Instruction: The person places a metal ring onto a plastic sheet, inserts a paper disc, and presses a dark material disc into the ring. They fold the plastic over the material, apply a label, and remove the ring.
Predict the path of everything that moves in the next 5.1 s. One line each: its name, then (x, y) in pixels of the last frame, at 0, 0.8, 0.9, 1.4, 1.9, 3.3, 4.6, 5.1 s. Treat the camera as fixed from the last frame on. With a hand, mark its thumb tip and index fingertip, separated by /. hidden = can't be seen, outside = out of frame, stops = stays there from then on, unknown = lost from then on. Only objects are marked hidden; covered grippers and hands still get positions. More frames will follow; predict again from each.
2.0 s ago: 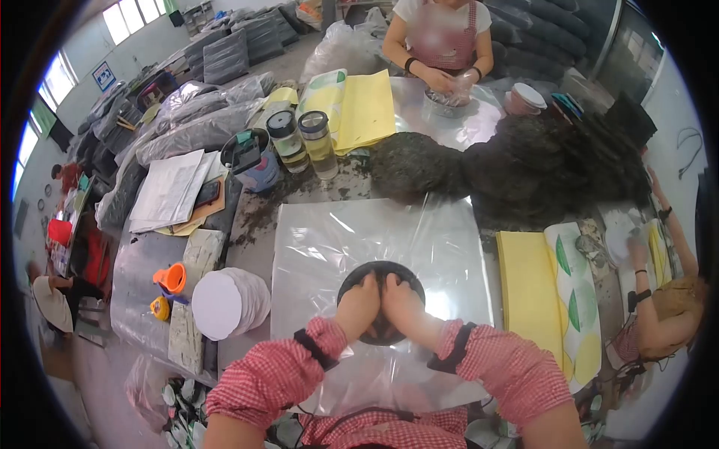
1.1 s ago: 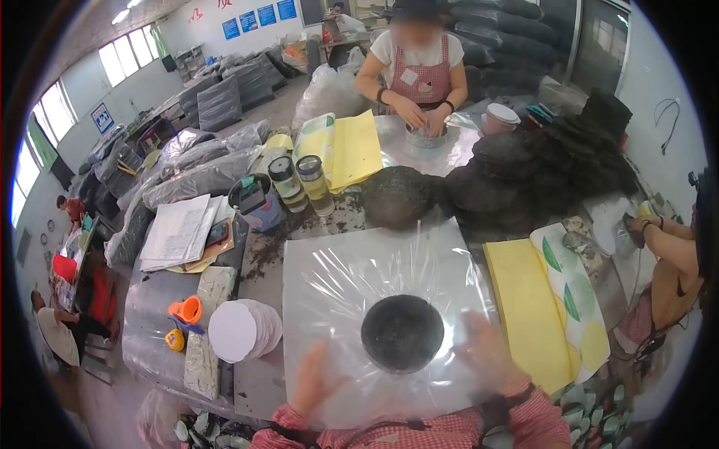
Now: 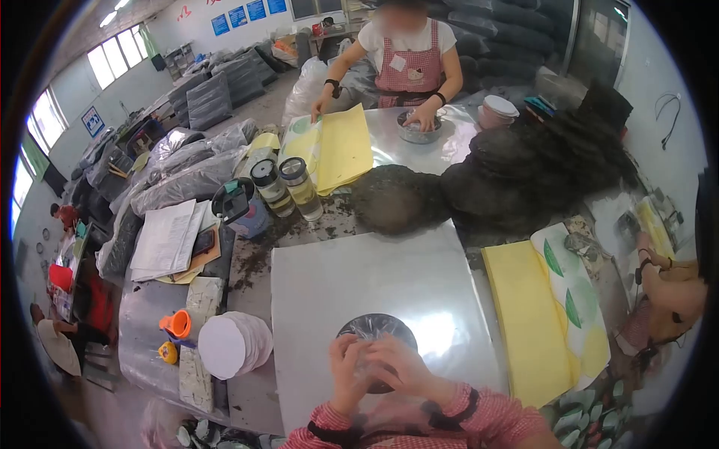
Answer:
metal ring: (377, 351) (377, 351) (377, 351) (377, 351) (377, 351) (366, 412) (381, 327) (381, 327)
dark material disc: (377, 350) (423, 352) (428, 352) (385, 371) (370, 373) hidden hidden hidden
clear plastic sheet: hidden hidden hidden hidden hidden (359, 346) (387, 322) (387, 322)
round green label: (582, 305) (582, 301) (584, 301) (405, 337) (373, 350) hidden hidden hidden
left hand: (372, 362)/(364, 339) (387, 366)/(377, 327) (386, 365)/(377, 327) (393, 360)/(384, 331) (362, 360)/(351, 334) (312, 430)/(308, 426) (244, 366)/(232, 352) (247, 367)/(234, 353)
right hand: (370, 374)/(363, 357) (569, 317)/(574, 313) (580, 313)/(581, 314) (414, 371)/(420, 336) (358, 361)/(356, 319) (401, 436)/(402, 421) (532, 256)/(536, 243) (496, 168)/(496, 143)

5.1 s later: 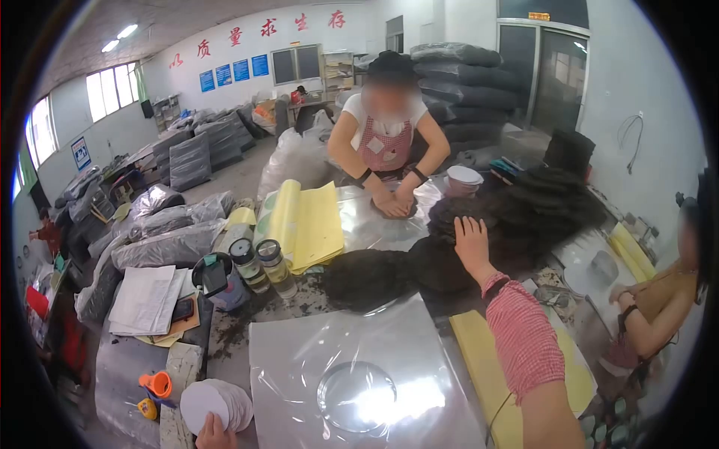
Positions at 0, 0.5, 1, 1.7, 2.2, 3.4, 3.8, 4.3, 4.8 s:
dark material disc: hidden (454, 246) (452, 247) (451, 251) (449, 253) (359, 392) (358, 395) (355, 397) (352, 396)
white paper disc: (204, 409) (206, 403) (204, 402) (228, 407) (356, 396) hidden hidden hidden hidden
left hand: (230, 429)/(217, 416) (228, 429)/(216, 415) (229, 429)/(216, 415) (241, 429)/(233, 417) (355, 424)/(361, 413) (355, 422)/(342, 371) (352, 421)/(339, 381) (264, 429)/(251, 416) (361, 420)/(351, 412)
right hand: (459, 241)/(458, 218) (472, 247)/(473, 224) (506, 229)/(504, 217) (452, 275)/(452, 273) (452, 265)/(450, 257) (374, 411)/(363, 369) (369, 410)/(362, 385) (469, 375)/(468, 360) (358, 397)/(373, 362)

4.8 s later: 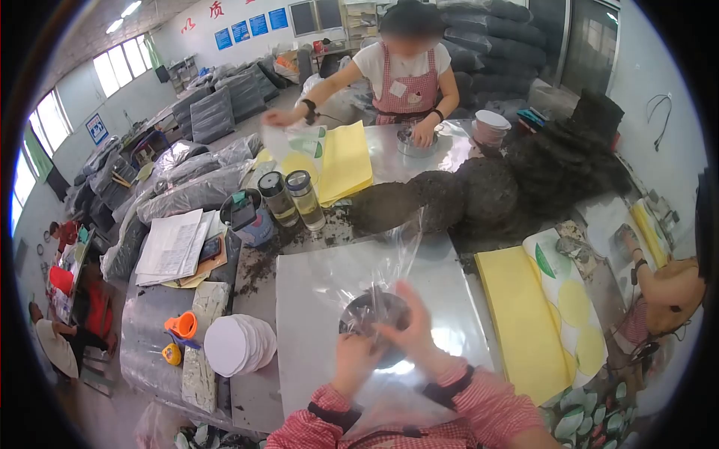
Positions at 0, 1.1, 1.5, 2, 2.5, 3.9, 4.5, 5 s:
metal ring: (376, 329) (376, 329) (376, 329) (376, 329) (376, 329) (371, 402) (368, 330) (368, 330)
dark material disc: (375, 327) (389, 340) (389, 342) (389, 342) (389, 342) hidden hidden hidden
clear plastic sheet: (374, 314) (390, 335) (393, 336) (392, 341) (389, 340) hidden hidden hidden
round green label: (553, 257) (553, 257) (549, 256) (445, 321) (391, 341) hidden hidden hidden
left hand: (382, 354)/(373, 345) (397, 359)/(397, 328) (402, 358)/(394, 326) (402, 356)/(397, 327) (396, 364)/(395, 338) (313, 430)/(313, 425) (266, 378)/(253, 361) (244, 374)/(238, 363)
right hand: (383, 324)/(399, 287) (396, 343)/(389, 332) (537, 275)/(543, 266) (440, 347)/(446, 329) (381, 344)/(384, 308) (396, 430)/(392, 408) (409, 418)/(407, 401) (500, 196)/(521, 189)

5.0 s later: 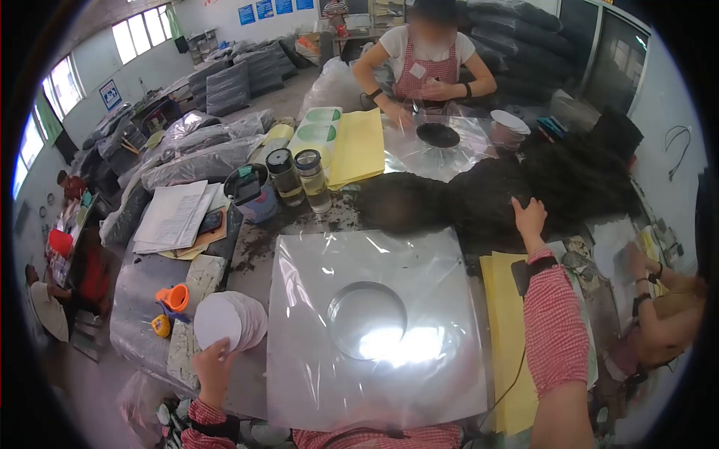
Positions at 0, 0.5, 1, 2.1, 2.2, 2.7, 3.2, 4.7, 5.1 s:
dark material disc: (494, 198) (426, 259) (369, 319) (361, 323) (361, 323) (363, 324) (357, 324) (359, 330) (356, 330)
clear plastic sheet: (373, 326) (373, 326) (373, 326) (373, 326) (369, 331) (363, 322) (357, 315) (362, 330) (357, 330)
round green label: (582, 367) (582, 367) (582, 367) (582, 367) (582, 367) (582, 367) (582, 367) (584, 367) (607, 396)
white paper disc: (218, 322) (366, 318) hidden hidden hidden hidden hidden hidden hidden
left hand: (230, 354)/(226, 342) (357, 348)/(354, 326) (360, 343)/(354, 292) (343, 420)/(347, 405) (337, 380)/(306, 353) (364, 348)/(356, 335) (370, 328)/(359, 308) (367, 346)/(362, 310) (370, 347)/(361, 310)
right hand: (514, 201)/(535, 197) (456, 265)/(474, 250) (379, 332)/(376, 289) (449, 346)/(464, 321) (413, 366)/(431, 330) (350, 334)/(358, 312) (365, 301)/(358, 291) (572, 371)/(577, 373) (610, 409)/(613, 407)

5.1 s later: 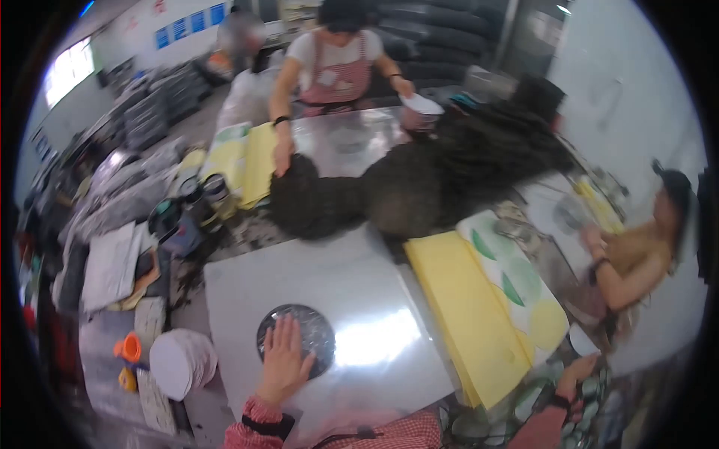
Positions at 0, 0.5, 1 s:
round green label: (583, 341) (281, 338) (289, 342)
left hand: (313, 356)/(294, 322) (314, 353)/(307, 328) (271, 362)/(262, 343)
right hand: (591, 352)/(594, 349) (308, 378)/(306, 334) (283, 370)/(266, 338)

